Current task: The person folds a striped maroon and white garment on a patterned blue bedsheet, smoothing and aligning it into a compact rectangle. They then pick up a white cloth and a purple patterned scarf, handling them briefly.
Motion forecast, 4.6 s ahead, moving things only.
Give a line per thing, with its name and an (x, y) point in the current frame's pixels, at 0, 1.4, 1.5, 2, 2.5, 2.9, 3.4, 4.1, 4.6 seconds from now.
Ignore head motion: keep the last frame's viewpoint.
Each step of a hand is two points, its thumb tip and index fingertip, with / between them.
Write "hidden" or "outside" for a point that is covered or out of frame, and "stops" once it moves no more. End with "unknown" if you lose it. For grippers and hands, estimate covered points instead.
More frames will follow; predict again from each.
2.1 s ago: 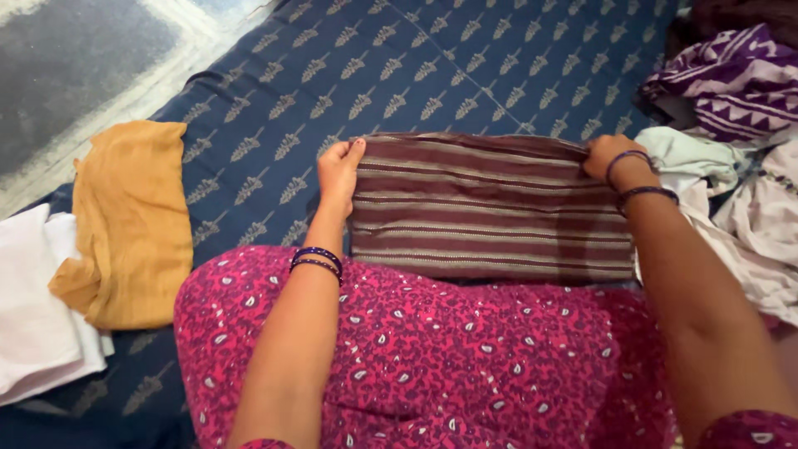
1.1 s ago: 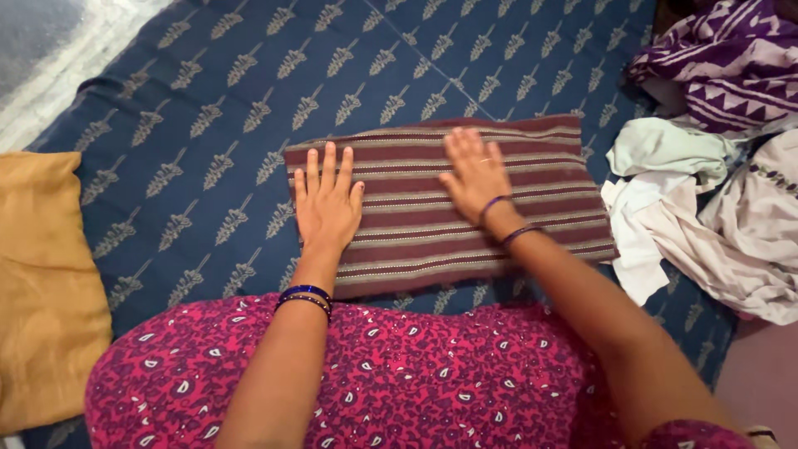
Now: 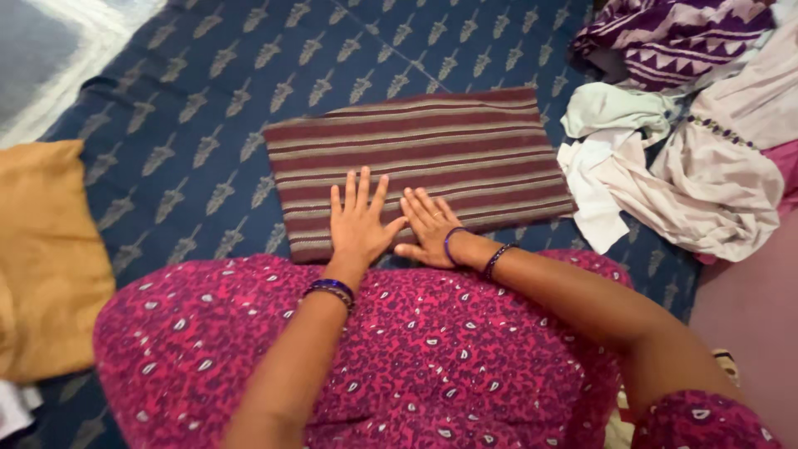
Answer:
maroon and white striped garment: (418, 171) (471, 174) (474, 173) (478, 172) (481, 166) (532, 206) (467, 186) (395, 173) (390, 168)
left hand: (404, 217)/(379, 172) (432, 233)/(417, 169) (437, 236)/(429, 182) (449, 211)/(470, 222) (444, 160)/(448, 154) (523, 242)/(520, 212) (354, 216)/(294, 122) (274, 186)/(212, 151) (266, 207)/(224, 170)
right hand: (403, 244)/(406, 197) (450, 184)/(413, 192) (459, 184)/(423, 180) (446, 174)/(435, 184) (467, 208)/(451, 206) (512, 198)/(488, 188) (593, 154)/(570, 134) (546, 172)/(542, 181) (523, 205)/(531, 190)

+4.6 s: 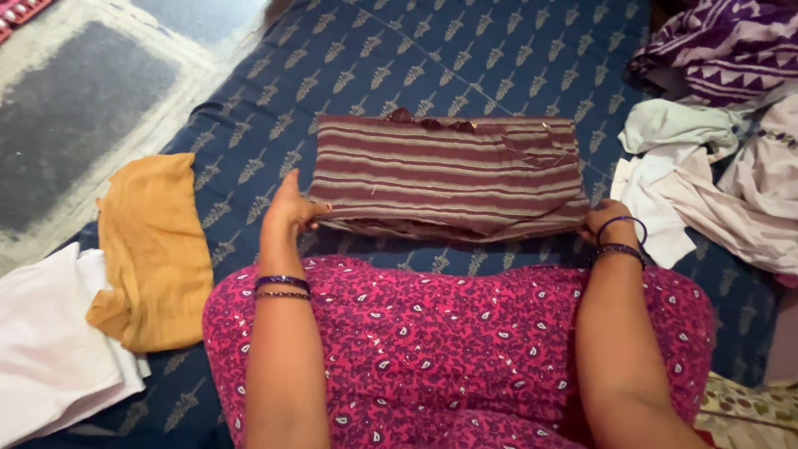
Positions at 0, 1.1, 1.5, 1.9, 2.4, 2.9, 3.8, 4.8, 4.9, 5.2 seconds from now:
maroon and white striped garment: (446, 177) (449, 179) (450, 180) (450, 180) (465, 178) (490, 174) (514, 152) (518, 172) stops
left hand: (332, 209)/(296, 174) (399, 200)/(370, 155) (390, 171)/(370, 141) (349, 165)/(311, 136) (373, 164)/(353, 115) (469, 203)/(454, 169) (524, 190)/(516, 168) (504, 195)/(488, 213) (492, 179)/(464, 177) (501, 180)/(484, 150)
right hand: (579, 220)/(588, 205) (506, 176)/(539, 158) (506, 177)/(538, 160) (505, 176)/(538, 158) (417, 202)/(426, 169) (472, 166)/(461, 167) (560, 136)/(555, 115) (580, 178)/(582, 149) (579, 181)/(583, 149) (575, 176)/(591, 149)

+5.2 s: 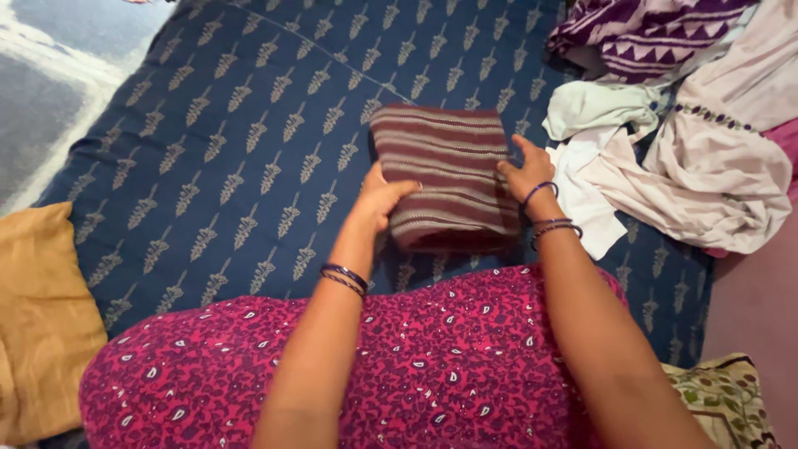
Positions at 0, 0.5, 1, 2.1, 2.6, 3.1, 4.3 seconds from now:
maroon and white striped garment: (445, 175) (136, 181) (126, 411) (197, 361) (195, 361) (196, 360) (186, 363)
left hand: (419, 186)/(402, 157) (112, 277)/(153, 193) outside/(156, 433) (128, 300)/(106, 303) (142, 306)/(130, 300) (133, 303)/(130, 299) (107, 308)/(99, 310)
right hand: (504, 168)/(516, 139) (441, 168)/(438, 145) (254, 333)/(226, 321) (166, 293)/(156, 262) (167, 294)/(156, 262) (165, 296)/(156, 263) (239, 365)/(222, 314)

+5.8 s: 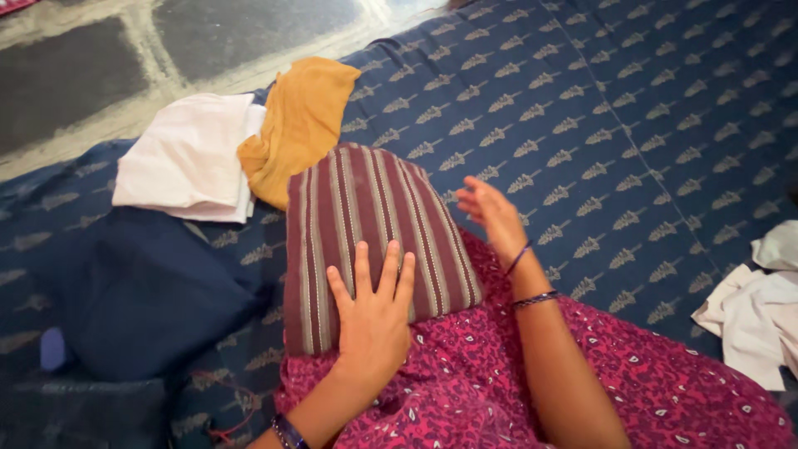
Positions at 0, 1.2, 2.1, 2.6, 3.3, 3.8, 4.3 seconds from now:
maroon and white striped garment: (374, 243) (372, 276) (382, 276) (410, 278) outside outside hidden
left hand: (401, 315)/(408, 255) (267, 302)/(251, 278) (320, 259)/(296, 246) (340, 295)/(357, 277) outside (99, 287)/(53, 298) (519, 212)/(528, 185)
right hand: (481, 193)/(468, 183) (539, 188)/(540, 171) (436, 242)/(467, 214) (482, 222)/(465, 215) (442, 250)/(435, 228) (459, 246)/(452, 228) (621, 256)/(617, 243)

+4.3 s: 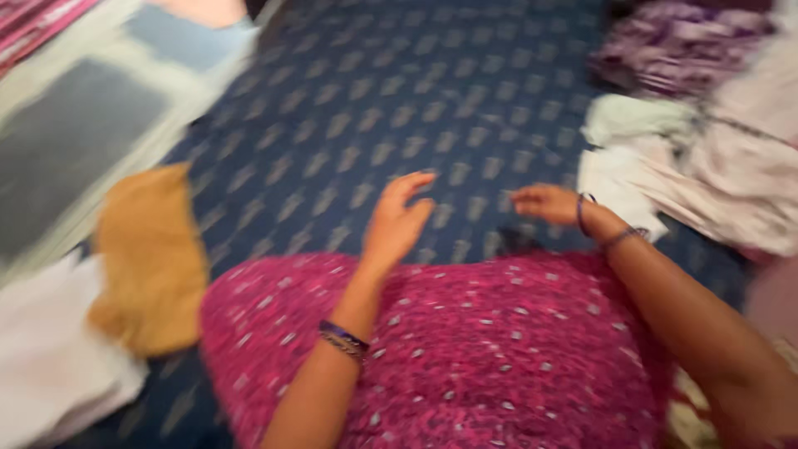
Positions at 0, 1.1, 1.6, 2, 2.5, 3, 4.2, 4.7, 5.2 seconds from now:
white cloth garment: (617, 190) (722, 120) (706, 187) (713, 160) (627, 173) (584, 153) (400, 172) (436, 207) (444, 175)
pale green garment: (636, 121) (636, 121) (636, 121) (636, 121) (636, 121) (636, 121) hidden (732, 312) (732, 312)
left hand: (419, 203)/(418, 176) (443, 197)/(458, 203) (495, 245)/(518, 232) (438, 214)/(460, 204) (391, 244)/(418, 255) (418, 200)/(411, 173) (388, 177)/(400, 168) (423, 194)/(441, 191) (346, 163)/(345, 152)
right hand: (516, 208)/(510, 198) (555, 168)/(548, 166) (408, 333)/(399, 326) (530, 220)/(522, 208) (622, 187)/(590, 181) (522, 208)/(527, 206) unknown

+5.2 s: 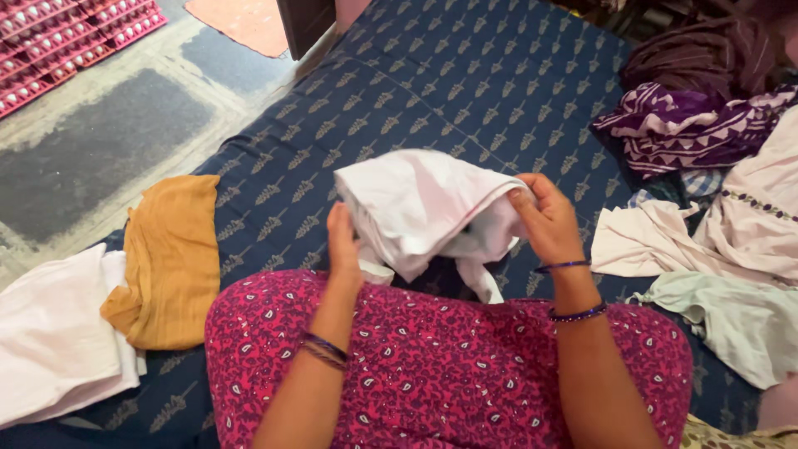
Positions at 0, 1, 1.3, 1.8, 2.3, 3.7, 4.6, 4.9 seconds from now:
white cloth garment: (424, 212) (459, 216) (501, 215) (711, 258) hidden (734, 257) stops
purple patterned scarf: (686, 130) (686, 130) (686, 130) (686, 130) (686, 130) (611, 150) (428, 193) (440, 193)
left hand: (341, 203)/(342, 192) (385, 211)/(380, 194) (444, 260)/(413, 195) (595, 236)/(600, 213) (578, 221)/(586, 209) (471, 179)/(511, 198) (243, 207)/(230, 215) (384, 238)/(373, 205)
right hand: (515, 192)/(511, 187) (524, 201)/(531, 202) (606, 188)/(559, 171) unknown

